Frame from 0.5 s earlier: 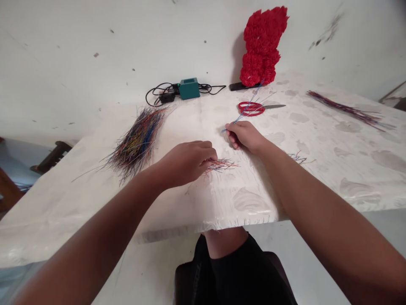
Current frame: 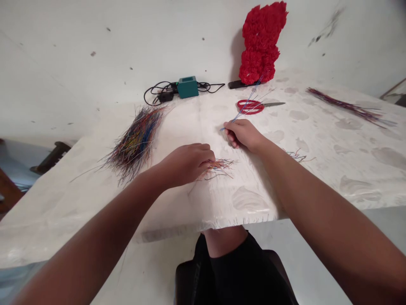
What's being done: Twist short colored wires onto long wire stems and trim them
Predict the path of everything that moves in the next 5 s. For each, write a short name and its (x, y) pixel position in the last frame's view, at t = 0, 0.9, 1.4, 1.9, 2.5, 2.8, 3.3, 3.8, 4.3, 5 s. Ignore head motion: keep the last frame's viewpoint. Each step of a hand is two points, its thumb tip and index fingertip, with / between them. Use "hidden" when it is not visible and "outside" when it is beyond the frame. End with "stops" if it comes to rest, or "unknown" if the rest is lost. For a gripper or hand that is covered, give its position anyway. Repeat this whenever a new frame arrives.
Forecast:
small bunch of short colored wires: (211, 167) (207, 168) (208, 168) (209, 165) (210, 167) (212, 168) (205, 169) stops
left hand: (211, 163)/(213, 167) (184, 179)/(183, 185) (207, 170)/(209, 165) (206, 159)/(209, 164) (209, 163)/(210, 169) (212, 168)/(217, 171) (187, 183)/(184, 183) (166, 176)/(165, 183) (189, 178)/(187, 176) (175, 182)/(175, 187)

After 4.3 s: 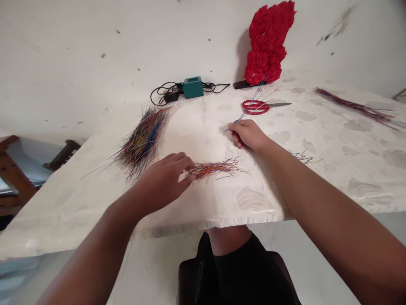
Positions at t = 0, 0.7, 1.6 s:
left hand: (195, 176)/(193, 175) (181, 180)/(181, 185) (183, 178)/(183, 184)

